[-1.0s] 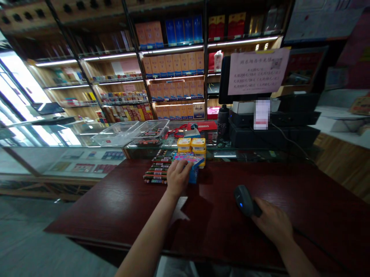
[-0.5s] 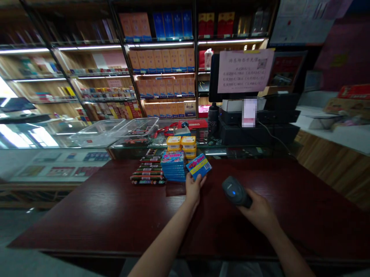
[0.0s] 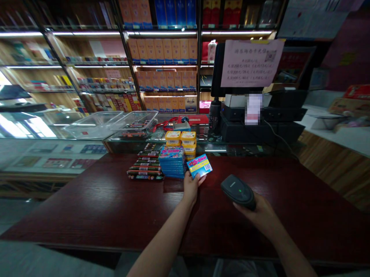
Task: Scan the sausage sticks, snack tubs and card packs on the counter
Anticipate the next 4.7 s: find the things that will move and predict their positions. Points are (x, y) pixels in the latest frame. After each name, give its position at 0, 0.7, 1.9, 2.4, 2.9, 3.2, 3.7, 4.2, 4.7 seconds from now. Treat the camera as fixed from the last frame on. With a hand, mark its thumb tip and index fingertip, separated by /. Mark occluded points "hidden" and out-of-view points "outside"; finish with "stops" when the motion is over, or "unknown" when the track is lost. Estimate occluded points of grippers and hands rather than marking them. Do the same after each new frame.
black handheld barcode scanner: (238, 192) (238, 194) (238, 194) (238, 194) (238, 195) (238, 196) (237, 196) (236, 194) (250, 196)
blue and pink card pack: (199, 166) (206, 178) (219, 157) (230, 159) stops
blue and pink card pack: (172, 152) (172, 152) (172, 152) (172, 152) (172, 152) (171, 154) (173, 155) (208, 164) (209, 167)
left hand: (201, 173)/(196, 170) (209, 186)/(211, 183) (212, 162)/(213, 160) (221, 165)/(224, 160) (210, 167)/(215, 162) (185, 163)/(182, 152) (171, 164)/(177, 158) (203, 170)/(199, 170) (206, 173)/(201, 173)
right hand: (236, 202)/(233, 193) (246, 202)/(244, 195) (247, 202)/(244, 194) (248, 203)/(243, 193) (247, 203)/(244, 195) (247, 203)/(244, 196) (246, 204)/(243, 197) (246, 203)/(242, 196) (246, 206)/(246, 200)

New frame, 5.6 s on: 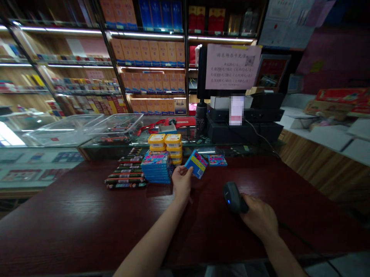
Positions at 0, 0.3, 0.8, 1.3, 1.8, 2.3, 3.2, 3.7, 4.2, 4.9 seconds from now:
blue and pink card pack: (197, 164) (212, 157) (216, 159) stops
blue and pink card pack: (156, 158) (156, 158) (156, 158) (156, 158) (156, 158) (155, 160) (193, 171) (190, 170) (190, 170) (209, 159)
left hand: (193, 167)/(189, 168) (212, 164)/(212, 164) (215, 167)/(214, 160) (213, 163)/(213, 162) (205, 169)/(208, 166) (167, 171)/(163, 160) (185, 173)/(182, 175) (188, 177)/(184, 179) (188, 178)/(184, 179) (206, 167)/(206, 167)
right hand: (244, 207)/(240, 200) (242, 206)/(238, 197) (243, 206)/(238, 198) (242, 206)/(238, 198) (245, 207)/(239, 199) (244, 210)/(239, 201) (243, 209)/(238, 202) (234, 211)/(234, 199) (235, 212)/(233, 201) (244, 208)/(239, 201)

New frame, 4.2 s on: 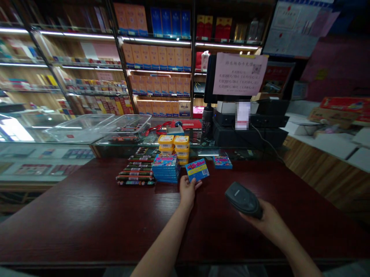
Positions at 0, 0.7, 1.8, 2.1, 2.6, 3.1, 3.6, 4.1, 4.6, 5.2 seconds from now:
blue and pink card pack: (197, 170) (216, 160) (221, 158) stops
blue and pink card pack: (165, 160) (165, 160) (165, 160) (165, 160) (165, 160) (168, 163) (195, 166) (198, 169) (198, 169) (208, 160)
left hand: (196, 177)/(191, 179) (213, 167)/(213, 167) (217, 164)/(217, 161) (217, 164)/(218, 161) (193, 166)/(196, 159) (171, 172)/(174, 169) (189, 169)/(187, 170) (196, 173)/(192, 175) (196, 173)/(192, 174) (206, 166)/(204, 165)
right hand: (242, 211)/(239, 201) (250, 209)/(245, 202) (250, 211)/(244, 201) (251, 210)/(245, 202) (251, 211)/(245, 204) (250, 212)/(245, 204) (249, 209)/(245, 204) (242, 209)/(241, 202) (244, 209)/(242, 201) (252, 209)/(248, 201)

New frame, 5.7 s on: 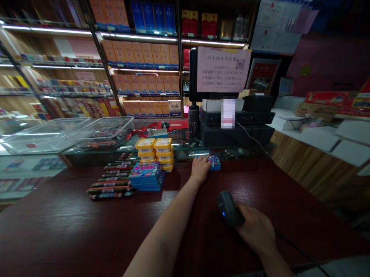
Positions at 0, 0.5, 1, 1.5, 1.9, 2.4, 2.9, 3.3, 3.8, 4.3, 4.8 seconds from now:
blue and pink card pack: (145, 169) (145, 169) (145, 169) (145, 171) (151, 174) (177, 175) (175, 179) (176, 179) (181, 178) (208, 157) (209, 158)
left hand: (210, 166)/(210, 166) (203, 166)/(203, 163) (202, 169)/(204, 162) (162, 182)/(159, 169) (151, 186)/(155, 181) (170, 184)/(168, 184) (175, 186)/(170, 181) (175, 185)/(171, 180) (182, 185)/(178, 179) (205, 164)/(206, 164) (206, 164)/(205, 161)
right hand: (240, 217)/(234, 208) (240, 218)/(234, 207) (240, 218)/(234, 208) (240, 220)/(234, 210) (239, 219)/(235, 211) (239, 220)/(234, 210) (220, 225)/(221, 216) (221, 226)/(222, 216) (237, 216)/(234, 209) stops

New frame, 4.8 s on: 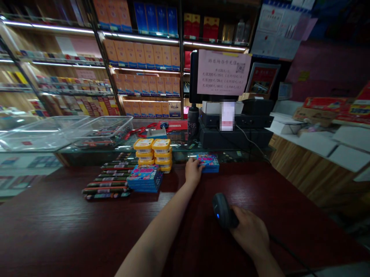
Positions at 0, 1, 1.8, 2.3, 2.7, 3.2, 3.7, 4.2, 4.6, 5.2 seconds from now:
black handheld barcode scanner: (223, 211) (224, 213) (224, 213) (225, 211) (216, 218) (215, 219) (222, 217) (222, 214) stops
blue and pink card pack: (143, 173) (143, 173) (164, 180) (170, 180) (169, 181) (170, 180) (173, 182) (187, 166) (208, 159) (209, 158)
left hand: (204, 166)/(203, 163) (171, 187)/(177, 181) (154, 193)/(161, 189) (169, 187)/(166, 186) (167, 187)/(166, 183) (168, 188)/(166, 183) (175, 191)/(170, 186) (184, 174)/(184, 172) (206, 164)/(208, 165) (203, 164)/(203, 161)
right hand: (234, 219)/(228, 212) (234, 222)/(229, 214) (234, 222)/(231, 214) (231, 220)/(229, 208) (210, 233)/(211, 219) (210, 234)/(210, 222) (234, 225)/(227, 214) (233, 222)/(228, 213) stops

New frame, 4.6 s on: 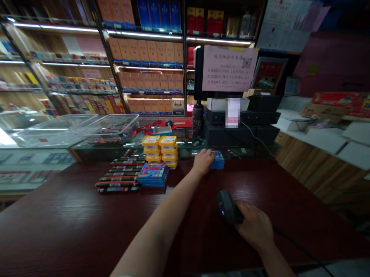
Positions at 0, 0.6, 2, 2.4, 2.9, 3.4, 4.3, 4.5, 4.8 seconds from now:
blue and pink card pack: (152, 170) (152, 170) (154, 174) (171, 181) (180, 171) (179, 173) (182, 174) (183, 174) (193, 162)
left hand: (212, 159)/(213, 161) (208, 160)/(208, 157) (160, 187)/(157, 178) (158, 188)/(162, 184) (181, 180)/(177, 174) (180, 181)/(175, 175) (184, 182)/(179, 176) (185, 183)/(180, 178) (188, 171)/(188, 170)
right hand: (239, 216)/(233, 205) (238, 215)/(232, 206) (238, 218)/(233, 208) (238, 218)/(234, 207) (238, 216)/(233, 208) (220, 224)/(221, 212) (234, 215)/(231, 210) (236, 215)/(231, 205) (236, 213)/(231, 205)

